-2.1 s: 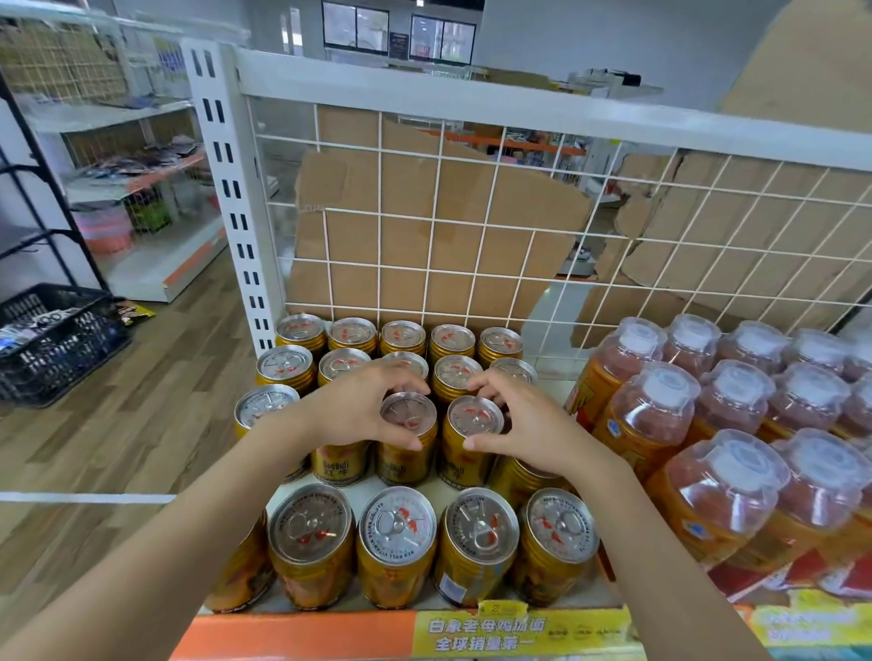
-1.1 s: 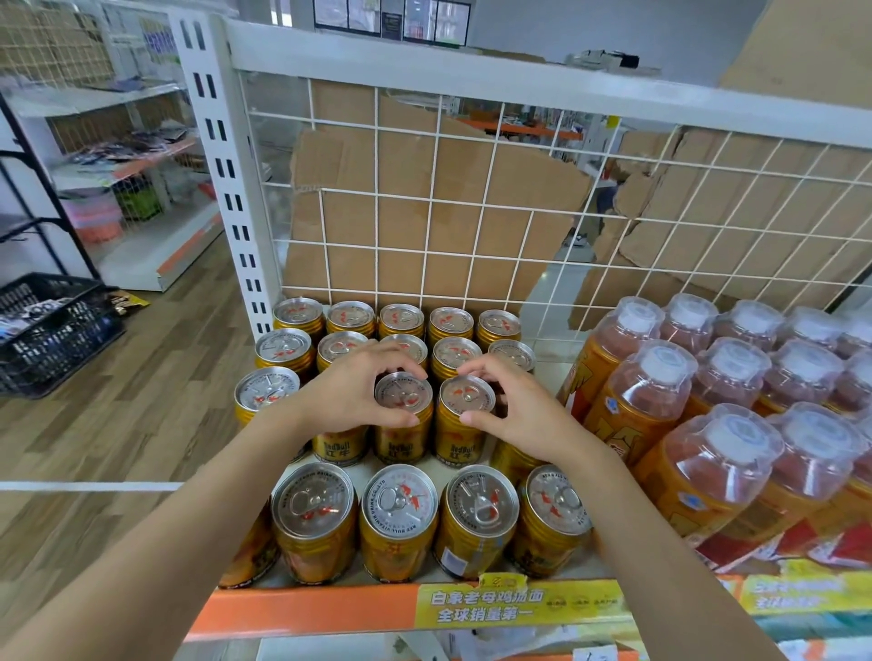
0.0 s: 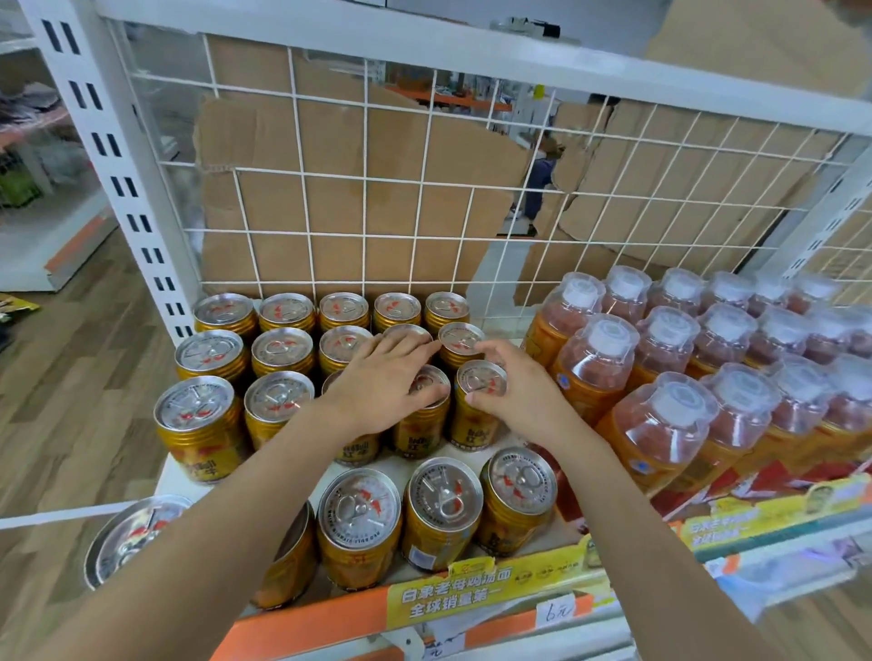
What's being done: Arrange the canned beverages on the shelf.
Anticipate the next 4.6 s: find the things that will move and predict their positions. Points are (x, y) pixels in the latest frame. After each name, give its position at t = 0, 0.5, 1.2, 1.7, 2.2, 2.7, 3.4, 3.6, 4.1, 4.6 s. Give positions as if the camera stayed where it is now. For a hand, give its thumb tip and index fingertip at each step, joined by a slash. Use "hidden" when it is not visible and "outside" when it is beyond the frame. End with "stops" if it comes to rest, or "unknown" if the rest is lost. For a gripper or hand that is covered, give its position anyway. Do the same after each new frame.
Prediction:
gold drink can: (136, 542) (136, 542) (136, 542) (136, 542) (136, 542) (162, 551) (196, 494) (194, 498) (198, 493) (199, 492)
gold drink can: (286, 559) (286, 559) (286, 559) (286, 559) (286, 559) (264, 537) (269, 501) stops
left hand: (451, 381)/(443, 333) (447, 385)/(442, 333) (448, 389)/(441, 337) (341, 424)/(331, 361) (166, 556)/(186, 481) (152, 582)/(165, 465) (192, 542)/(157, 461) (172, 542)/(158, 457) (196, 549)/(161, 476) (163, 559)/(180, 466)
right hand: (464, 392)/(467, 342) (465, 392)/(464, 339) (449, 376)/(474, 325) (468, 405)/(478, 333) (374, 519)/(365, 437) (242, 554)/(233, 453) (252, 509)/(262, 407) (259, 504)/(259, 404) (250, 497)/(272, 401) (253, 494)/(275, 399)

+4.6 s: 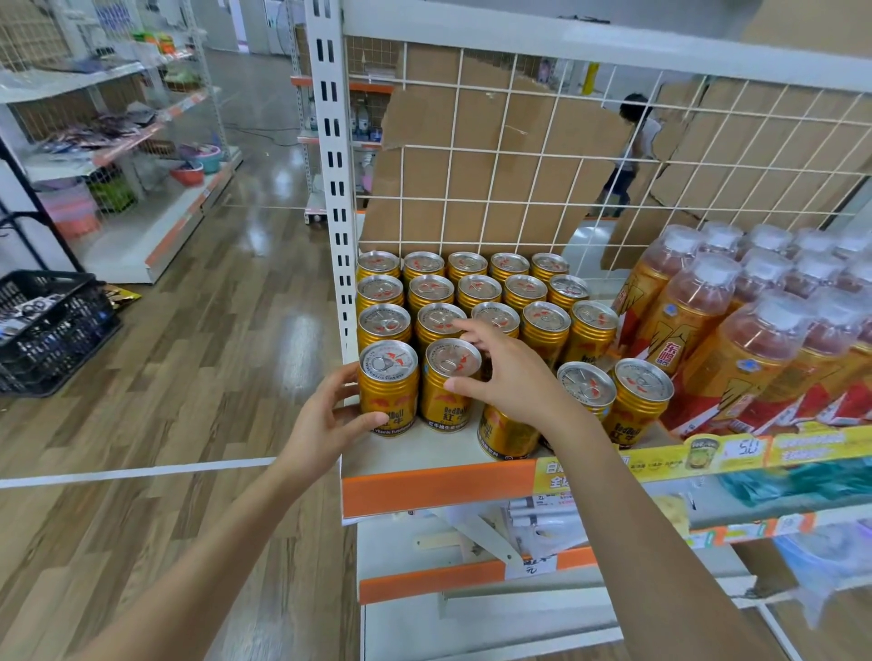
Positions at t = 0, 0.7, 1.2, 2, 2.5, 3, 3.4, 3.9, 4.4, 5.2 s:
gold drink can: (388, 386) (386, 385) (374, 390) (340, 377) stops
gold drink can: (507, 431) (507, 431) (507, 431) (507, 431) (504, 401) (501, 385) (494, 385) stops
gold drink can: (585, 391) (585, 391) (580, 405) (581, 404) (573, 387) (575, 382) (568, 379) (565, 377) stops
left hand: (388, 415)/(374, 366) (372, 355)/(371, 319) (440, 382)/(398, 334) (524, 395)/(502, 337) (527, 404)/(534, 338) (544, 387)/(526, 323) (518, 383)/(529, 325) (534, 377)/(527, 323) (528, 384)/(527, 330) (532, 385)/(539, 343)
right hand: (442, 379)/(450, 314) (441, 379)/(448, 321) (560, 370)/(554, 332) (563, 410)/(553, 352) (568, 388)/(549, 329) (570, 378)/(555, 317) (574, 373)/(552, 319) (564, 370)/(558, 308) (568, 371)/(556, 315) (611, 346)/(604, 311)

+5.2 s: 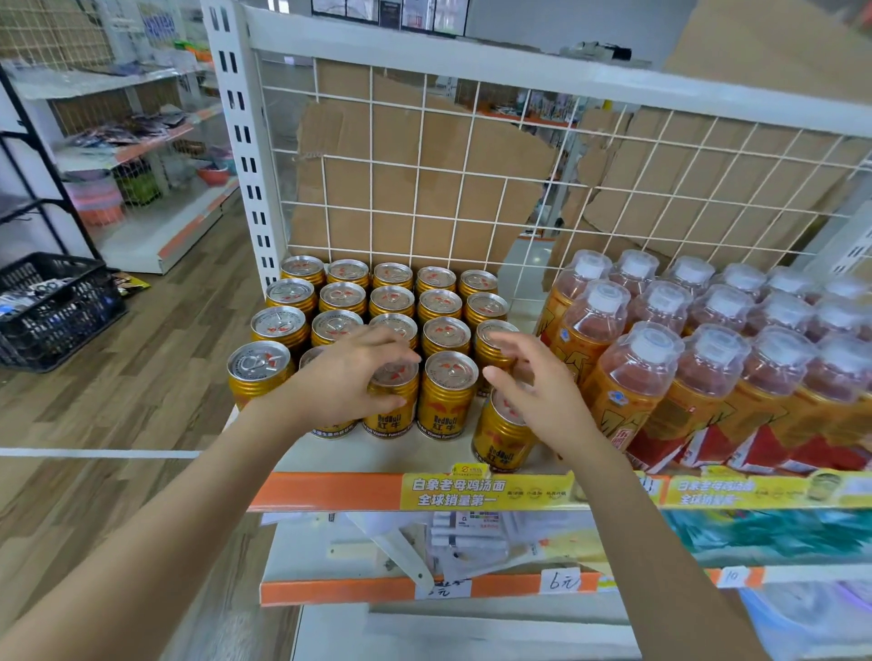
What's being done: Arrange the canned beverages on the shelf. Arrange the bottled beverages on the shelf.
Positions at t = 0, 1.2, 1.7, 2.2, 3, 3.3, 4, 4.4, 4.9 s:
gold drink can: (390, 398) (381, 371) (381, 371) (381, 371) (381, 371) (381, 371) hidden hidden hidden
gold drink can: (504, 428) (502, 398) (491, 391) stops
amber drink bottle with clear cap: (572, 294) (572, 294) (572, 294) (572, 294) (572, 294) (572, 294) (580, 285) (564, 277) (568, 272)
amber drink bottle with clear cap: (631, 274) (631, 274) (631, 274) (631, 274) (631, 274) (631, 274) (621, 288) (601, 278) (602, 280)
left hand: (405, 398)/(421, 357) (427, 411)/(442, 372) (426, 419)/(442, 367) (465, 479)/(446, 423) (584, 366)/(579, 327) (578, 267)/(573, 248) (595, 281)/(588, 252) (577, 259)/(567, 231) (574, 252)/(567, 222)
right hand: (484, 365)/(485, 330) (498, 408)/(520, 367) (528, 435)/(552, 384) (736, 535)/(742, 481) outside (774, 297)/(776, 259) (626, 280)/(603, 249) (605, 259)/(585, 231) (620, 254)/(587, 238)

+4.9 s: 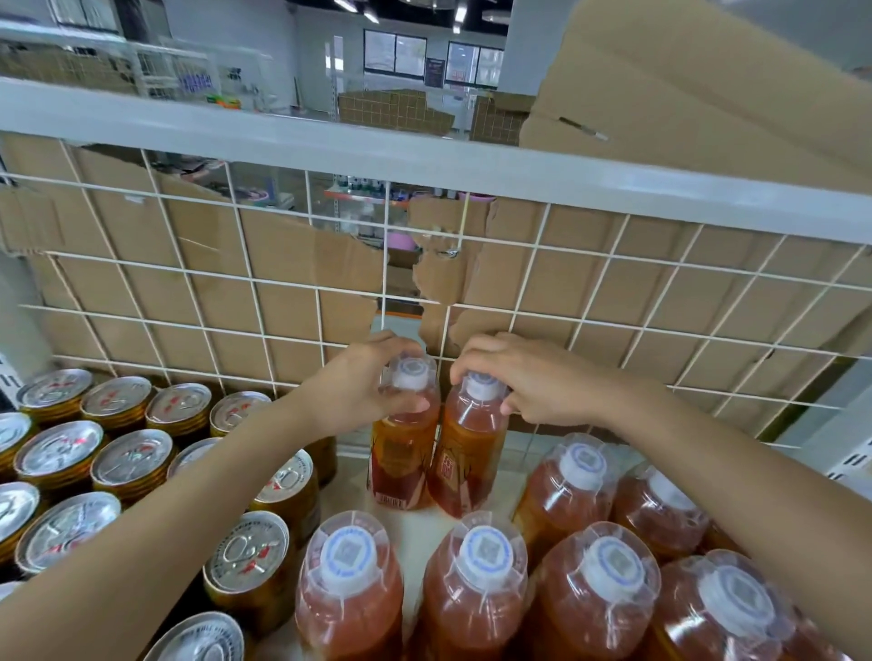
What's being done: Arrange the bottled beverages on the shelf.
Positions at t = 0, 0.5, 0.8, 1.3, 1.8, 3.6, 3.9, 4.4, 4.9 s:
amber drink bottle with clear cap: (403, 433) (411, 436) (424, 436) (421, 434) (415, 433) (442, 422) stops
amber drink bottle with clear cap: (469, 442) (477, 439) (486, 439) (481, 438) (477, 438) (535, 442) stops
amber drink bottle with clear cap: (563, 491) (563, 491) (563, 491) (563, 491) (563, 491) (588, 489) (584, 473) (579, 459) (580, 456)
amber drink bottle with clear cap: (657, 508) (657, 508) (657, 508) (657, 508) (657, 508) (681, 504) (662, 479) (649, 466) (641, 461)
left hand: (426, 397)/(428, 347) (442, 405)/(423, 353) (437, 410)/(444, 358) (421, 399)/(445, 345) (428, 416)/(440, 340) (589, 476)/(592, 432) (579, 424)/(592, 388) (578, 405)/(595, 368) (573, 398)/(602, 370)
right hand: (500, 403)/(449, 376) (473, 413)/(459, 361) (493, 410)/(467, 360) (483, 408)/(460, 356) (484, 407)/(458, 360) (654, 497)/(616, 436) (646, 448)/(614, 398) (636, 424)/(607, 381) (631, 421)/(604, 379)

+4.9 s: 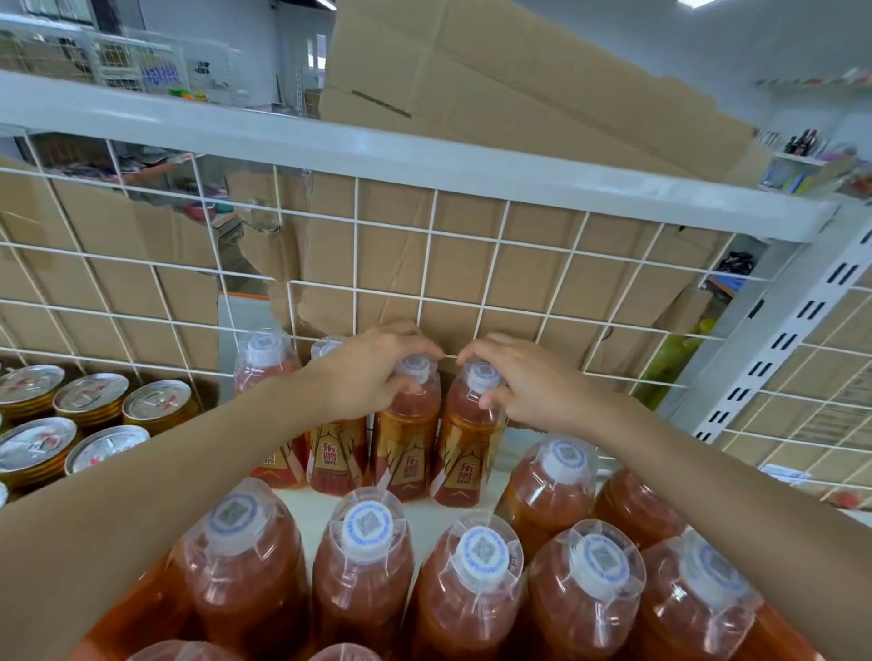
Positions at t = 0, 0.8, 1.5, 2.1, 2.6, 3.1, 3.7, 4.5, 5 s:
amber drink bottle with clear cap: (406, 431) (402, 434) (404, 400) stops
amber drink bottle with clear cap: (467, 435) (463, 433) (472, 411) stops
amber drink bottle with clear cap: (546, 488) (546, 488) (546, 488) (546, 488) (553, 484) (551, 457) (533, 447) (535, 443) (537, 409)
amber drink bottle with clear cap: (635, 504) (635, 504) (635, 504) (635, 504) (646, 483) (609, 462) (590, 450) (597, 449) (599, 422)
left hand: (416, 376)/(448, 349) (423, 406)/(456, 350) (463, 361)/(487, 271) (553, 461)/(546, 400) (571, 483)/(580, 427) (572, 431)/(578, 391) (551, 398)/(576, 363) (558, 400)/(580, 356) (697, 557)/(636, 427)
right hand: (473, 398)/(454, 358) (466, 391)/(446, 348) (557, 384)/(553, 307) (801, 527)/(742, 433) (654, 499)/(618, 425) (616, 439)/(602, 391) (581, 404)/(590, 367) (596, 411)/(601, 358) outside/(854, 469)

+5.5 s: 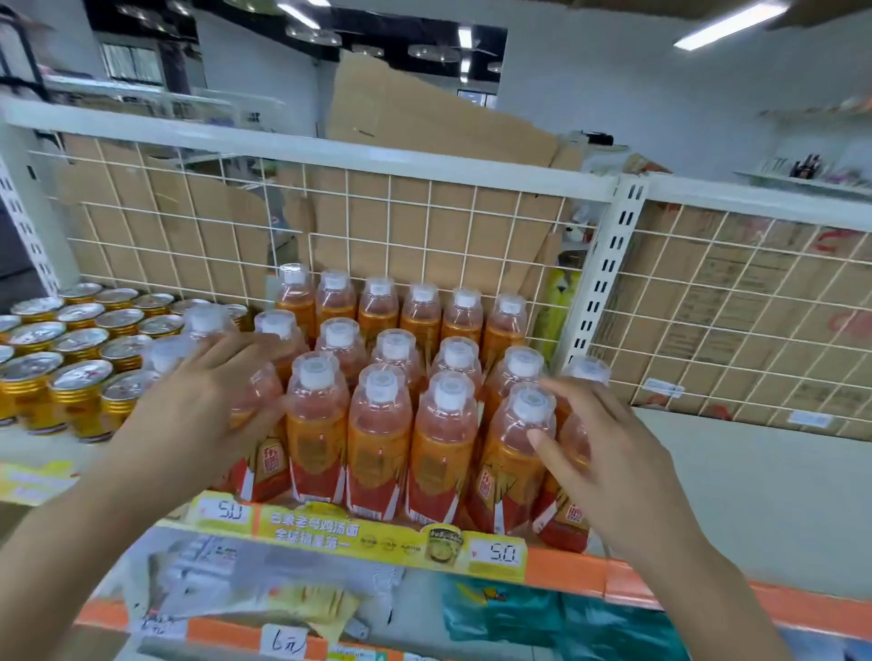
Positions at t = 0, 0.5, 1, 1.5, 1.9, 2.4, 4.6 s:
amber drink bottle with clear cap: (207, 327) (207, 327) (207, 327) (215, 341) (252, 334) (270, 330) (276, 300)
amber drink bottle with clear cap: (278, 338) (278, 338) (278, 338) (266, 347) (293, 339) (305, 336) (315, 299)
left hand: (295, 399)/(292, 356) (131, 361)/(138, 323) (177, 293)/(219, 281) (228, 326)/(250, 300) (268, 307)/(285, 283) (291, 296)/(285, 277) unknown
right hand: (533, 427)/(535, 380) (353, 377)/(359, 332) (247, 315)/(245, 275) (256, 348)/(266, 317) (298, 324)/(302, 297) (324, 325)/(304, 302) (380, 364)/(371, 319)

